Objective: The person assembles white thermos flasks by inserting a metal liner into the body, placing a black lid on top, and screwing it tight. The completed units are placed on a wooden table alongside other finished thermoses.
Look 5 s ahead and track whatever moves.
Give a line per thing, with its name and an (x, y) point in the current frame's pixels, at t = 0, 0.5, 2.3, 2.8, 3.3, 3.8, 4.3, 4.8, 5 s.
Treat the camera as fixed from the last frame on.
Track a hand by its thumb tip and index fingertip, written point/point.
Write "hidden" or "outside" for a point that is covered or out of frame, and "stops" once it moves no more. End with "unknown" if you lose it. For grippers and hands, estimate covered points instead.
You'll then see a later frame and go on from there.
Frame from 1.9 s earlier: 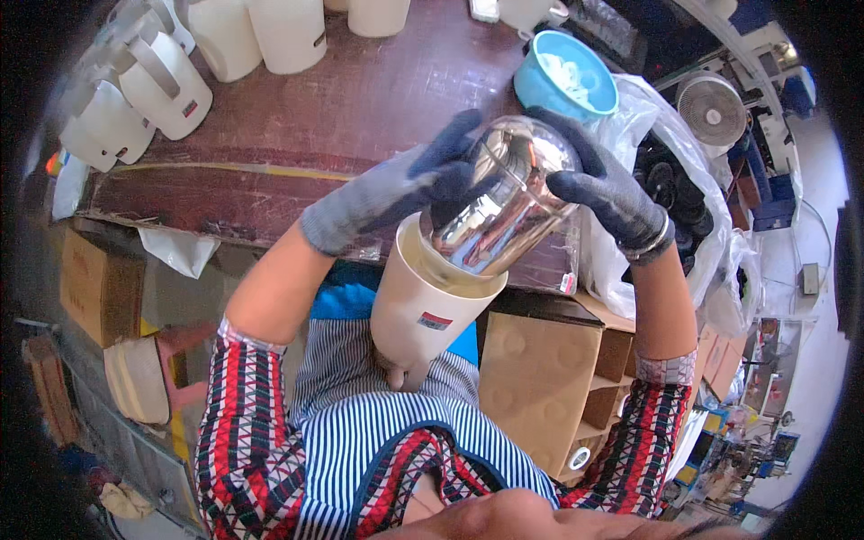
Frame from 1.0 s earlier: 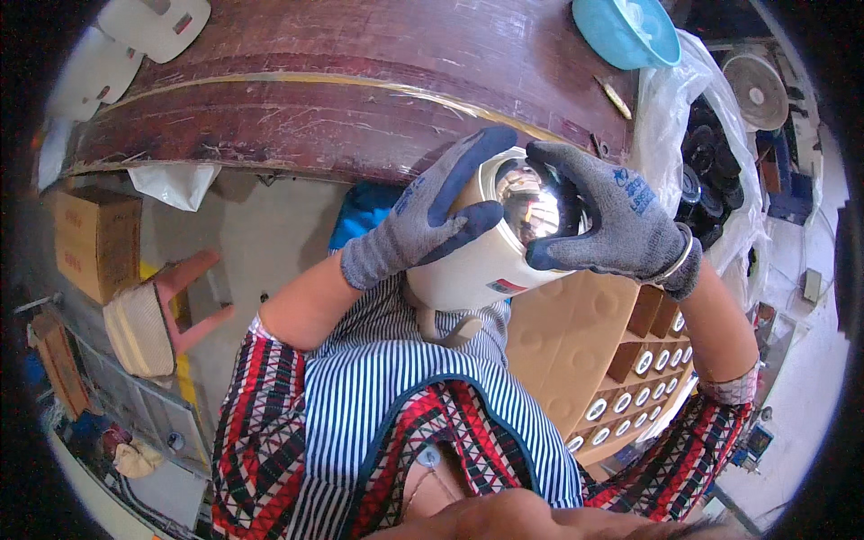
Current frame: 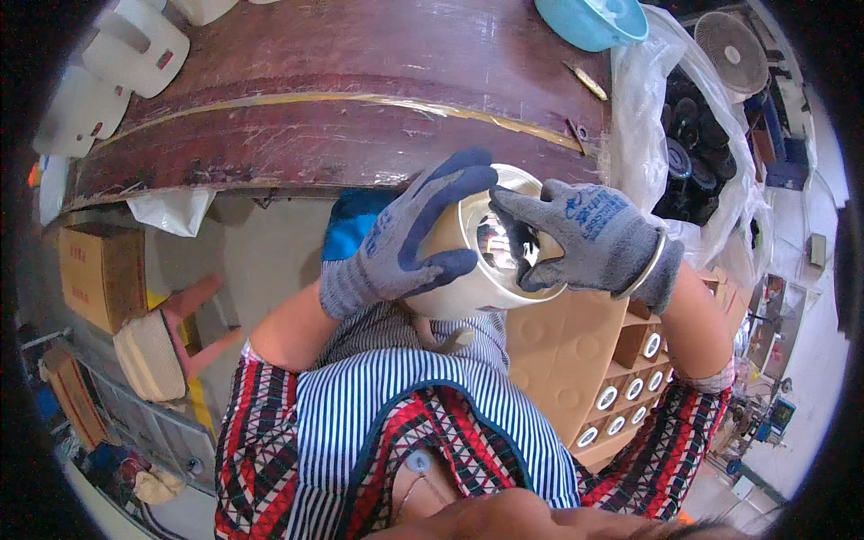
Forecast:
white thermos body: (463, 270) (479, 283) (464, 286) (464, 286) (464, 286) (456, 278) (451, 279) (445, 269) (455, 260)
shiny metal liner: (505, 240) (502, 267) (481, 234) (481, 234) (481, 234) hidden hidden hidden hidden
black round lid: hidden hidden (565, 7) (537, 30) (538, 194) (490, 202) (482, 203) (474, 206) (483, 201)
left hand: (474, 264)/(484, 173) (457, 293)/(478, 207) (574, 49)/outside (517, 55)/(507, 2) (477, 223)/(536, 150) (455, 229)/(476, 156) (456, 249)/(466, 186) (436, 170)/(464, 150) (397, 122)/(427, 98)
right hand: (519, 277)/(502, 194) (522, 301)/(475, 230) (577, 69)/(595, 13) (526, 81)/(573, 14) (617, 205)/(587, 125) (553, 243)/(518, 177) (536, 243)/(510, 184) (488, 327)/(479, 251) (532, 295)/(529, 217)

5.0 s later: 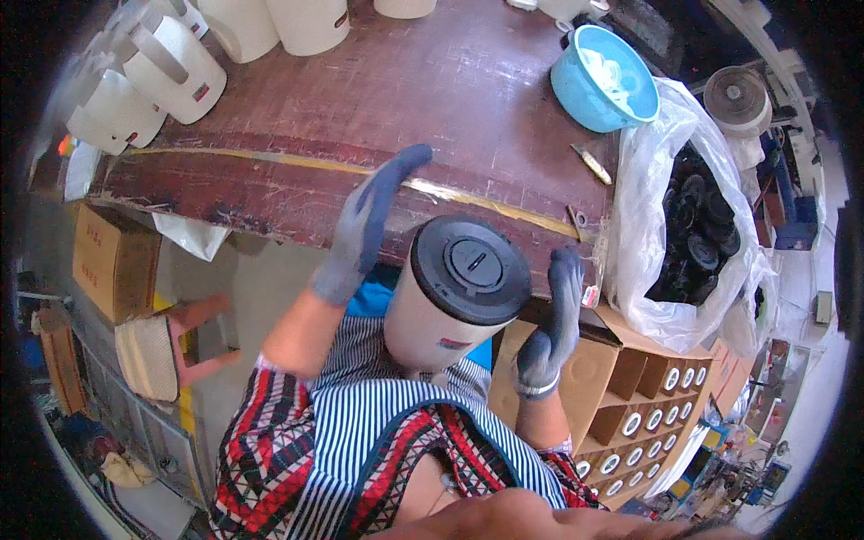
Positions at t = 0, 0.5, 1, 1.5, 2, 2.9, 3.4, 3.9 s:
white thermos body: (440, 313) (440, 313) (440, 313) (441, 292) (443, 312) (443, 312) (438, 315) (439, 319)
left hand: (411, 197)/(439, 177) (424, 228)/(438, 192) (426, 220)/(450, 206) (437, 209)/(462, 207) (398, 210)/(432, 193) (431, 226)/(451, 203) (426, 240)/(458, 220) (454, 227)/(481, 228)
right hand: (498, 348)/(506, 285) (482, 342)/(482, 302) (463, 358)/(474, 301) (418, 368)/(422, 302) (472, 372)/(489, 308) (468, 367)/(485, 317) (481, 360)/(481, 315) (443, 360)/(431, 311)

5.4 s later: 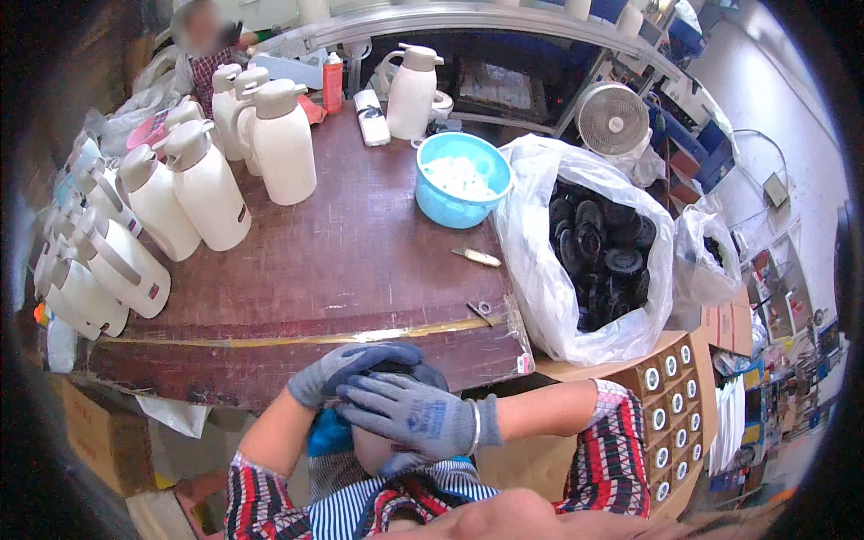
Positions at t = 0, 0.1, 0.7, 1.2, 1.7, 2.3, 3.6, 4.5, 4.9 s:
white thermos body: (385, 432) (390, 430) (390, 434) (397, 440) (402, 437) (405, 439) (420, 445) (399, 476) (390, 473)
black round lid: (402, 385) (398, 385) (404, 395) (399, 404) (405, 403) (436, 409) (474, 418) (453, 447) (437, 436)
small metal key tool: (481, 312) (481, 312) (481, 312) (481, 312) (475, 331) (426, 433) (460, 409) (452, 413) (443, 409)
left hand: (380, 366)/(405, 353) (368, 373)/(390, 358) (413, 368)/(437, 365) (373, 377)/(399, 383) (363, 401)/(383, 393) (377, 396)/(402, 385) (407, 426)/(420, 397) (424, 419)/(445, 418) (403, 410)/(429, 391)
right hand: (391, 464)/(348, 405) (423, 467)/(368, 422) (394, 478)/(341, 448) (505, 303)/(501, 288) (466, 364)/(478, 324) (452, 420)/(424, 420) (495, 427)/(477, 426) (492, 428)/(466, 434) (460, 443)/(440, 429)

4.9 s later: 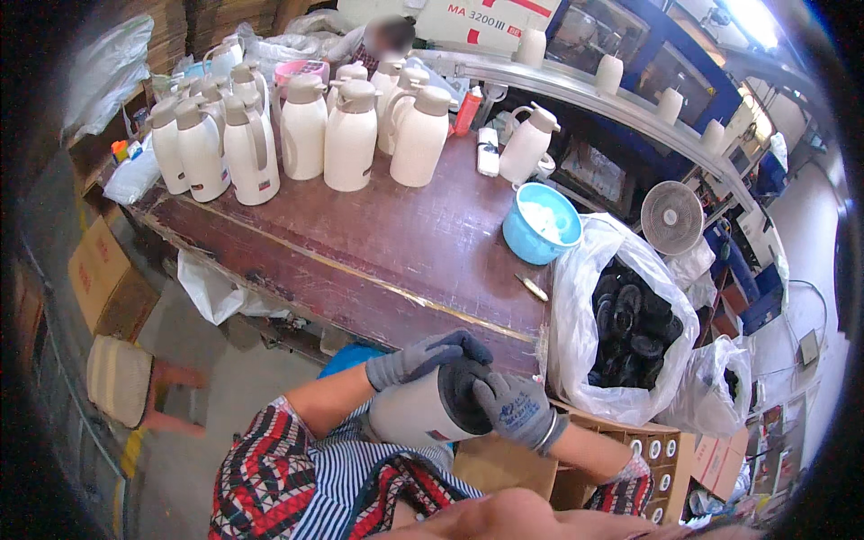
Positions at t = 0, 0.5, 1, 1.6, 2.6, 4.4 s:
white thermos body: (419, 408) (423, 404) (420, 391) (420, 386) (266, 211) (202, 171)
black round lid: (468, 394) (469, 382) (456, 340) (458, 333) hidden hidden
small metal key tool: (485, 373) (478, 366) hidden hidden (521, 339) (521, 339)
left hand: (461, 354)/(481, 353) (442, 334)/(460, 339) (405, 424)/(409, 374) (387, 440)/(389, 394) (305, 185)/(303, 185) (331, 76)/(315, 70)
right hand: (485, 405)/(476, 385) (467, 371)/(469, 361) (515, 306)/(522, 310) (450, 336)/(450, 325) (374, 306)/(377, 288) (409, 339)/(398, 334)

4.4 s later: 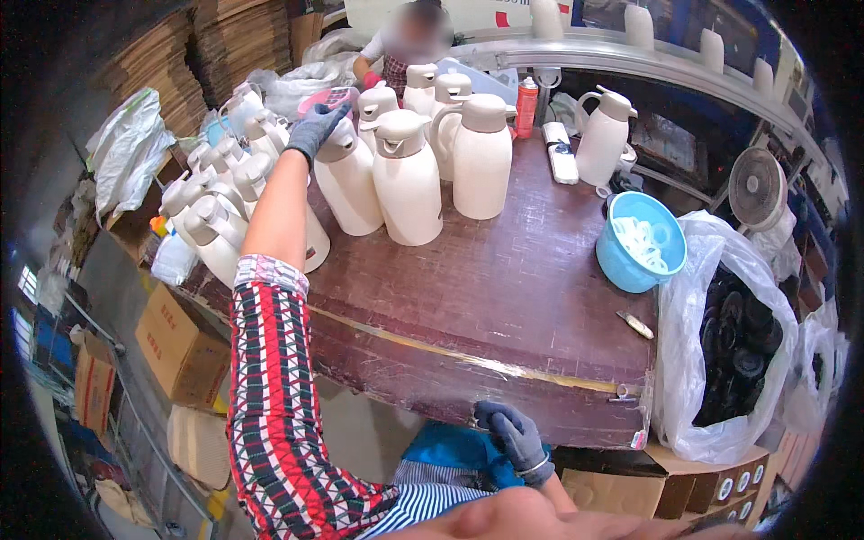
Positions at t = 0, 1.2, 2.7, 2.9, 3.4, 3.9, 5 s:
white thermos body: (348, 180) (527, 494) (505, 491) (505, 491) (505, 491) (498, 487) (492, 486)
shiny metal liner: hidden hidden (633, 370) (560, 334) (562, 415) (546, 447) (539, 462)
left hand: (342, 111)/(324, 107) (443, 429)/(455, 405) (581, 309)/(627, 291) (535, 304)/(549, 250) (539, 453)/(537, 327) (498, 441)/(528, 382) (515, 468)/(529, 415)
right hand: (492, 416)/(480, 407) outside/(530, 520) (568, 492)/(608, 470) (591, 423)/(645, 345) (597, 443)/(592, 330) (567, 482)/(557, 394) (549, 488)/(535, 426)

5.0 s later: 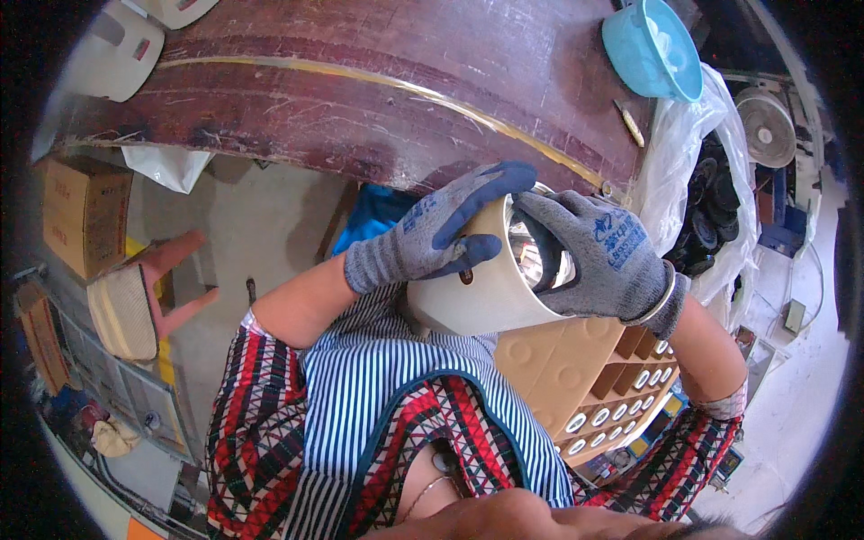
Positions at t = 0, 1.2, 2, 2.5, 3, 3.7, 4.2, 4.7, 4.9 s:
white thermos body: (473, 281) (526, 296) (502, 300) (501, 282) (482, 315) (424, 367) stops
shiny metal liner: (535, 250) (532, 270) (483, 264) (509, 262) (494, 301) (499, 377) stops
black round lid: hidden hidden hidden hidden hidden (718, 257) (437, 398) (793, 422) (683, 295)
left hand: (501, 254)/(522, 176) (507, 304)/(539, 260) (476, 297)/(492, 209) (463, 309)/(504, 244) (429, 431)/(493, 341) (667, 412)/(734, 83) (558, 367)/(717, 253) unknown
right hand: (537, 290)/(528, 195) (529, 288)/(545, 251) (517, 287)/(449, 243) (679, 225)/(696, 190) (673, 239)/(682, 246) (583, 402)/(666, 402) (580, 464)/outside (723, 432)/(798, 205) (743, 311)/(725, 218)

